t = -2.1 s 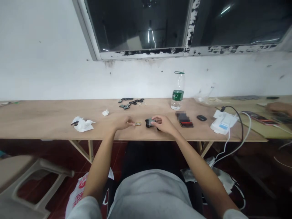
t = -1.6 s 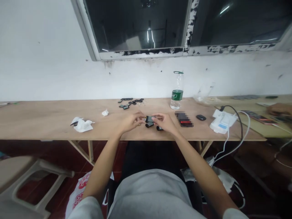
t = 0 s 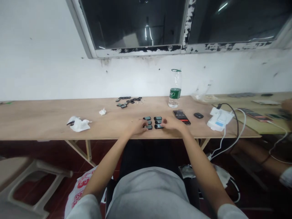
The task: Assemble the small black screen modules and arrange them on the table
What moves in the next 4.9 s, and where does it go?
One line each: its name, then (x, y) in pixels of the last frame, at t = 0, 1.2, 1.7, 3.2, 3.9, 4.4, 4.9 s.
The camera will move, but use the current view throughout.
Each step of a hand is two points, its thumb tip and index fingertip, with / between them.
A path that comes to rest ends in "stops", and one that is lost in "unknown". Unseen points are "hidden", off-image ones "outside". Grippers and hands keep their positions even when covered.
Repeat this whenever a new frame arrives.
small black screen module: (159, 127) (157, 122) (153, 117) (159, 127) stops
small black screen module: (158, 122) (158, 122) (158, 122) (158, 122) (157, 120) (154, 117) (152, 119)
tiny gold connector: hidden (133, 122) (149, 117) hidden hidden hidden hidden
tiny gold connector: (134, 123) (134, 123) (134, 123) (134, 123) (135, 122) (150, 117) hidden
left hand: (147, 130)/(147, 128) (134, 121)/(133, 120) (149, 119)/(151, 117) (136, 125)/(134, 123) (137, 122)/(135, 122) (150, 119)/(151, 118) (153, 123)/(147, 119)
right hand: (160, 126)/(163, 127) (157, 121)/(158, 121) (151, 115)/(154, 116) (160, 120)/(163, 123) (157, 119)/(160, 118) (152, 116)/(154, 116) (151, 119)/(152, 118)

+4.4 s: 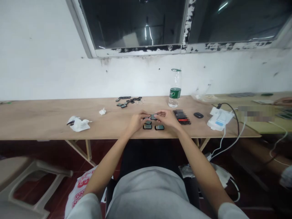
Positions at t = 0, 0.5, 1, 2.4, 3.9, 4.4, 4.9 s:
small black screen module: (154, 117) (152, 119) (158, 121) stops
small black screen module: (157, 118) (157, 118) (157, 118) (162, 113) (151, 119) (155, 115) (161, 118)
tiny gold connector: hidden hidden hidden (137, 116) (148, 119) (153, 115) hidden
left hand: (150, 119)/(151, 118) (152, 123)/(147, 118) (146, 119)/(144, 119) (139, 118)/(138, 117) (150, 122)/(149, 118) (148, 114)/(146, 112) (136, 112)/(140, 106)
right hand: (152, 116)/(154, 116) (151, 119)/(151, 118) (157, 121)/(159, 120) (164, 114)/(162, 112) (150, 119)/(150, 117) (156, 114)/(156, 114) (162, 117)/(161, 117)

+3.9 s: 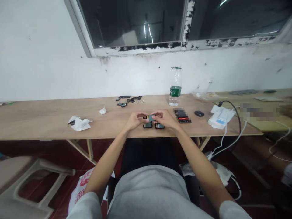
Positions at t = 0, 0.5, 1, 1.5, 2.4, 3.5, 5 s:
small black screen module: (151, 118) (155, 114) (161, 116) hidden hidden hidden (160, 118)
small black screen module: (148, 121) (148, 121) (148, 121) (148, 121) (148, 122) (149, 115) (147, 121)
tiny gold connector: (148, 118) (153, 114) hidden hidden hidden hidden hidden
tiny gold connector: (136, 121) (136, 121) (136, 121) (136, 121) (138, 121) (146, 115) hidden
left hand: (150, 121)/(149, 116) (148, 113)/(146, 111) (136, 111)/(140, 105) (138, 122)/(137, 120) (140, 121)/(139, 121) (147, 116)/(148, 117) (146, 122)/(147, 124)
right hand: (150, 118)/(150, 116) (156, 113)/(156, 113) (162, 115)/(162, 116) (151, 122)/(146, 123) (151, 121)/(150, 121) (149, 114)/(151, 114) (159, 128)/(156, 126)

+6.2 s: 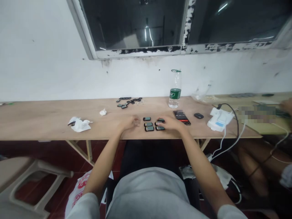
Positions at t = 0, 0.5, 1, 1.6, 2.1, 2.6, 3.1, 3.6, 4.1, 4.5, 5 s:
tiny gold connector: hidden (137, 123) (140, 120) (144, 116) (143, 119) hidden hidden hidden hidden hidden hidden
left hand: (141, 125)/(140, 123) (139, 124)/(138, 123) (141, 121)/(141, 120) (144, 117)/(146, 116) (145, 121)/(143, 117) (146, 120)/(147, 119) (151, 127)/(151, 121) (153, 128)/(153, 122) (152, 125)/(153, 122) (156, 129)/(158, 128) (158, 128)/(160, 128)
right hand: (158, 124)/(155, 122) (150, 117)/(147, 121) (148, 119)/(148, 119) (149, 115)/(148, 115) (147, 117)/(145, 117) (163, 116)/(158, 117) (157, 123)/(154, 120) (156, 129)/(153, 120) (160, 127)/(162, 124) (159, 126)/(163, 126) (160, 126)/(160, 127)

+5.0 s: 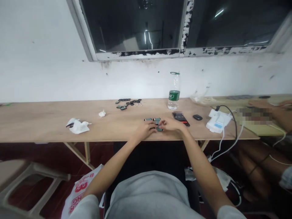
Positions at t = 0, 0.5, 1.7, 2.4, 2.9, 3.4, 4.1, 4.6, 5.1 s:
small black screen module: hidden hidden (149, 127) (149, 127) (149, 127) (150, 128) (149, 124) (150, 120) (150, 120)
left hand: (157, 130)/(159, 130) (155, 128)/(156, 130) (147, 122)/(149, 123) (139, 126)/(140, 124) (143, 124)/(144, 125) unknown
right hand: (159, 128)/(159, 128) (157, 127)/(157, 126) (156, 124)/(155, 123) (157, 125)/(157, 126) (151, 131)/(149, 130) (150, 130)/(149, 129) (149, 126)/(146, 124) (150, 119)/(149, 118) (150, 119)/(150, 117)

